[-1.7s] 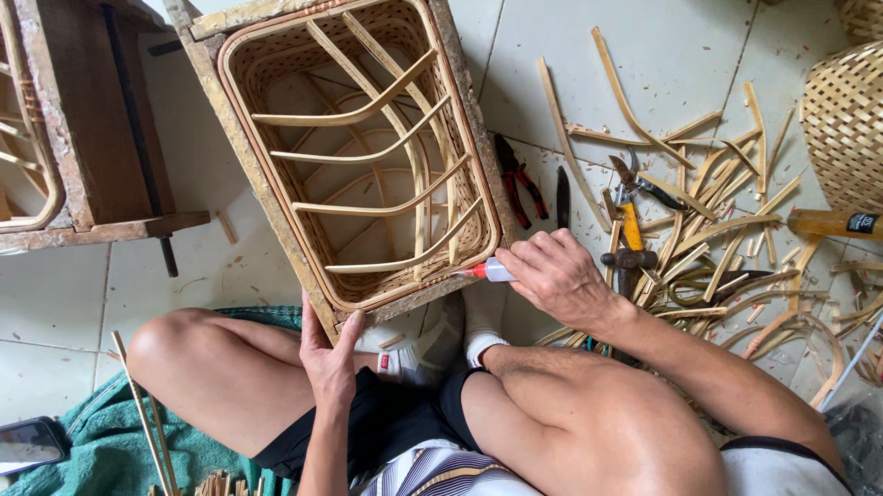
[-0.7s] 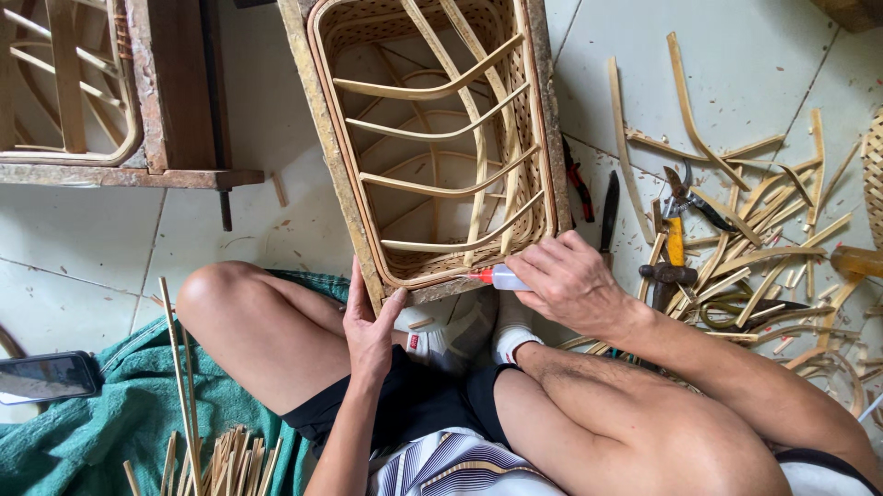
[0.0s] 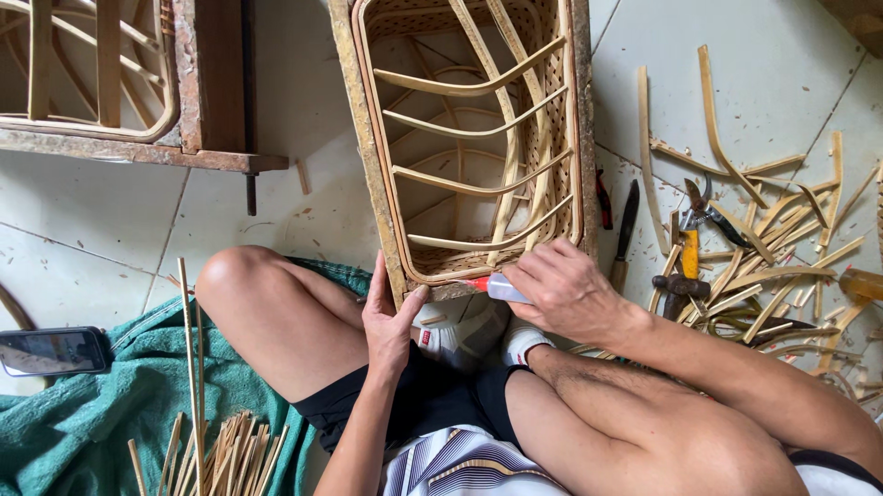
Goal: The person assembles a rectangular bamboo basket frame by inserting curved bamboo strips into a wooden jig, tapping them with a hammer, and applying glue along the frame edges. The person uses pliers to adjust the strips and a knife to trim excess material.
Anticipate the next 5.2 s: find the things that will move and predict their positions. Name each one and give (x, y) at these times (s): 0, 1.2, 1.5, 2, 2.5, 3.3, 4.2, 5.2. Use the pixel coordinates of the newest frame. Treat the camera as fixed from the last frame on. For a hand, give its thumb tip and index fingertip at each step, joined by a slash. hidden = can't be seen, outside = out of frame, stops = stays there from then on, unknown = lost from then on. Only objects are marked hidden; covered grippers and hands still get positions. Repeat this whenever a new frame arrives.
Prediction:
small white glue bottle with red nozzle: (501, 287) (417, 215) (407, 222) (399, 156) (390, 162) (382, 88) (367, 13) outside
left hand: (424, 291)/(386, 250) (409, 279)/(387, 243) (411, 279)/(389, 245) (412, 279)/(391, 244) (412, 281)/(393, 247) (411, 283)/(392, 247) (412, 287)/(393, 251) (408, 290)/(389, 248)
right hand: (514, 302)/(510, 271) (427, 205)/(402, 189) (414, 211)/(399, 196) (401, 140)/(382, 128) (397, 148)/(379, 133) (376, 59)/(366, 49) outside outside

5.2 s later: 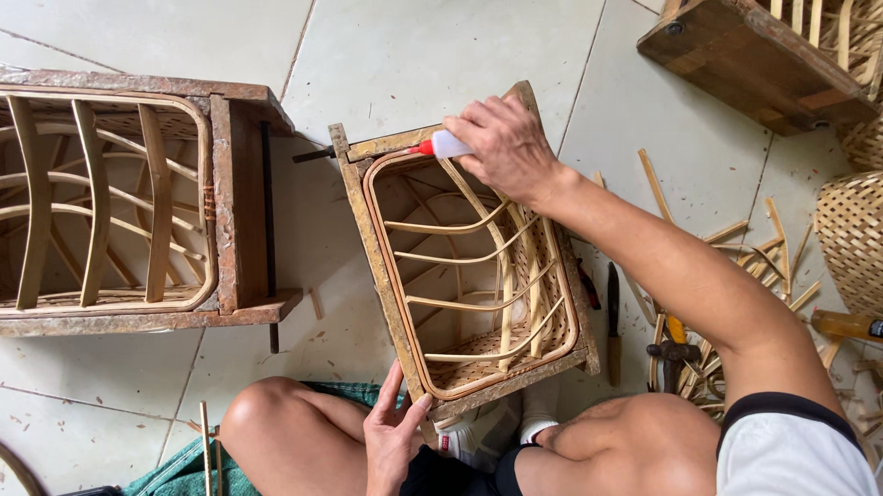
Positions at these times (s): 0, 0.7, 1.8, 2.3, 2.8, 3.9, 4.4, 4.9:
small white glue bottle with red nozzle: (446, 145) (434, 145) (493, 140) (509, 139) (529, 134) (548, 208) (554, 235) (560, 262)
left hand: (425, 401)/(401, 360) (425, 400)/(402, 360) (423, 406)/(401, 366) (418, 410)/(395, 370) (415, 411)/(393, 370) (403, 412)/(381, 372) stops
right hand: (454, 152)/(449, 126) (448, 128)/(445, 124) (506, 142)/(503, 123) (521, 130)/(522, 119) (541, 126)/(543, 119) (552, 208)/(543, 223) (557, 236)/(552, 250) (563, 265)/(558, 278)

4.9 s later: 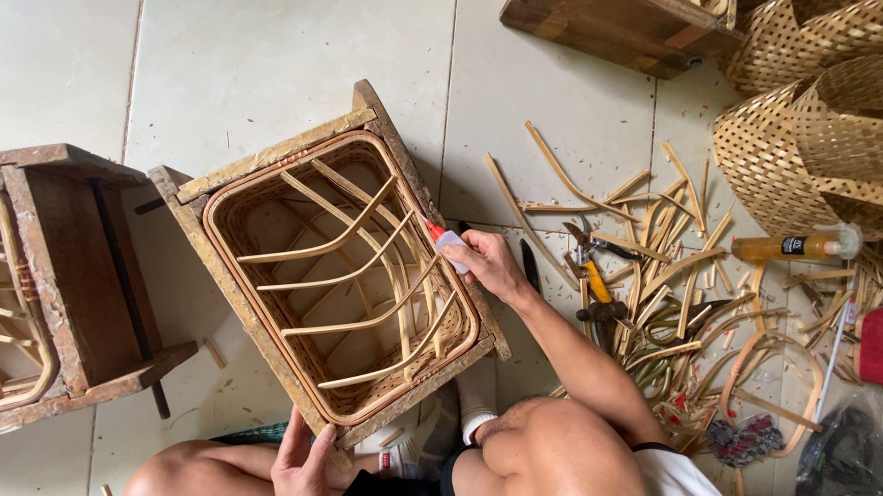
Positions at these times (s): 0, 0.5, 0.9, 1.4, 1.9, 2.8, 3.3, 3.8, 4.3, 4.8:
small white glue bottle with red nozzle: (450, 247) (470, 283) (482, 306) (511, 349) (507, 340) (487, 352) (469, 362) (446, 373) (428, 380) (415, 383)
left hand: (333, 432)/(303, 399) (331, 431)/(305, 397) (328, 431)/(304, 394) (330, 427)/(307, 405) (353, 417)/(308, 397) (356, 412)/(308, 394) (362, 414)/(308, 386) (363, 414)/(308, 382) (363, 411)/(310, 377) (350, 410)/(313, 375)
right hand: (449, 249)/(454, 262) (470, 286)/(474, 295) (479, 309)/(486, 319) (506, 364)/(506, 351) (522, 350)/(508, 325) (505, 359)/(486, 335) (488, 371)/(468, 346) (465, 384)/(446, 359) (451, 390)/(426, 367) (440, 394)/(415, 373)

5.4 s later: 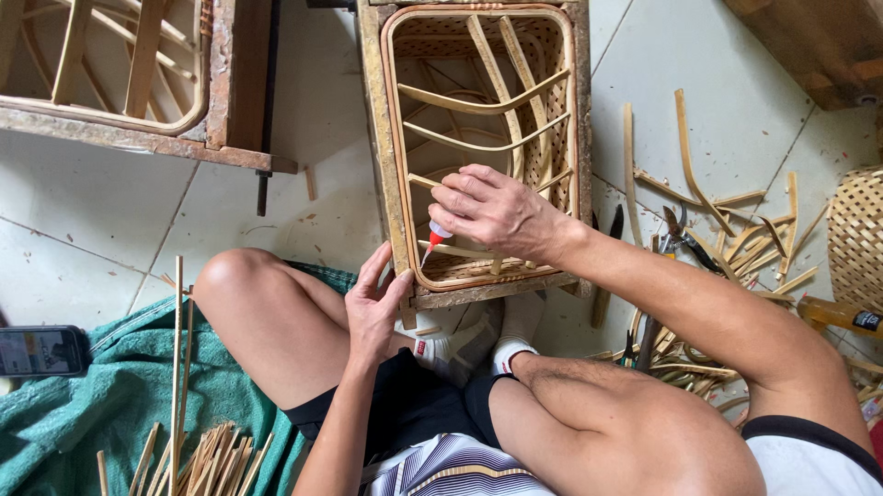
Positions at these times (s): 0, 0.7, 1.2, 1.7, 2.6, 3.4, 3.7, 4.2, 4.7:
small white glue bottle with red nozzle: (440, 229) (418, 196) (414, 170) (409, 120) (400, 48) (406, 2) outside (481, 18) (492, 24)
left hand: (406, 276)/(392, 245) (408, 277)/(395, 245) (408, 280)/(394, 246) (409, 284)/(395, 250) (410, 292)/(395, 253) (409, 295)/(389, 256) (406, 297)/(388, 257) (401, 298)/(385, 262) (401, 300)/(385, 264)
right hand: (454, 220)/(436, 206) (418, 171)/(411, 166) (422, 153)/(408, 143) (415, 102)/(401, 88) (403, 13)/(404, 15) outside outside (494, 14)/outside (509, 20)/(507, 3)

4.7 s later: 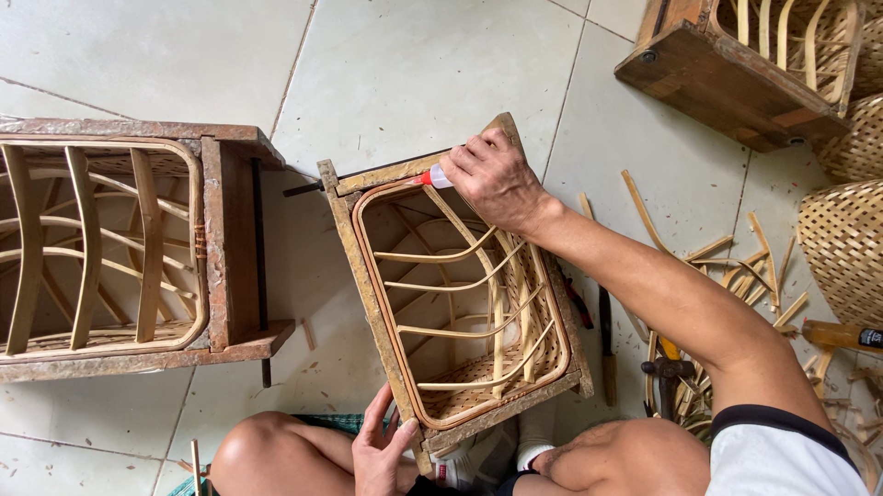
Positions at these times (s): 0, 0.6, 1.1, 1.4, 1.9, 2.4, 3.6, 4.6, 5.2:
small white glue bottle with red nozzle: (440, 176) (481, 171) (507, 164) (533, 165) (532, 259) (525, 254) (548, 315) (649, 317) (612, 358)
left hand: (412, 422)/(390, 385) (407, 429)/(385, 390) (401, 427)/(381, 389) (417, 433)/(369, 413) (404, 432)/(360, 411) (401, 430)/(359, 409) (408, 426)/(368, 407) (377, 396)/(352, 374) (436, 428)/(419, 412)
right hand: (454, 170)/(449, 159) (488, 168)/(486, 152) (512, 161)/(514, 146) (541, 169)/(544, 151) (541, 266)/(524, 267) (528, 254)/(517, 265) (554, 318)/(543, 326) (636, 328)/(649, 312) (600, 366)/(617, 349)

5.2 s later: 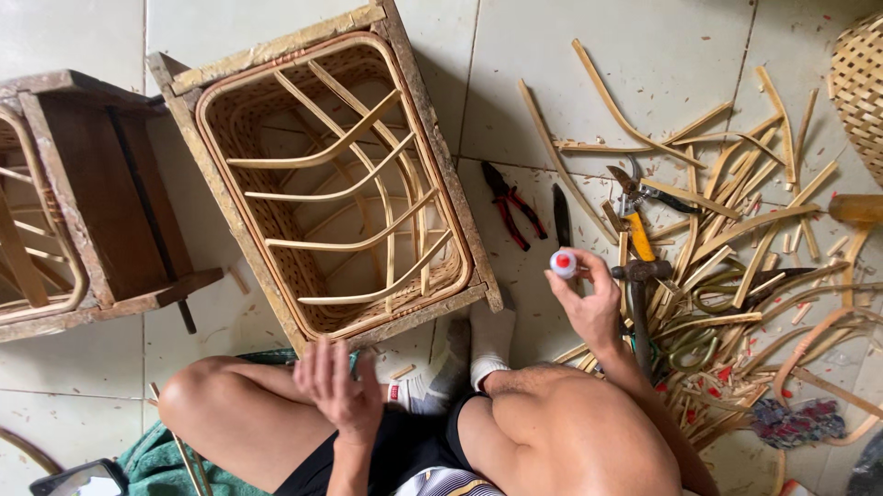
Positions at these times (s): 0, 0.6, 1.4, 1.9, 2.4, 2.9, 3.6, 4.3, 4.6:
small white glue bottle with red nozzle: (564, 263) (494, 293) (474, 296) (473, 300) (463, 301) (432, 308) (418, 310) (619, 110) (576, 95)
left hand: (370, 353)/(340, 340) (416, 364)/(399, 343) (412, 315)/(422, 324) (413, 312)/(423, 322) (408, 313)/(420, 323) (399, 318)/(411, 328) (392, 318)/(404, 326) (302, 384)/(295, 373) (270, 390)/(264, 379)
right hand: (552, 273)/(570, 253) (509, 305)/(493, 275) (492, 307)/(473, 281) (490, 312)/(472, 283) (478, 312)/(462, 285) (452, 319)/(430, 292) (435, 322)/(415, 293) (594, 105)/(612, 88) (557, 80)/(583, 64)

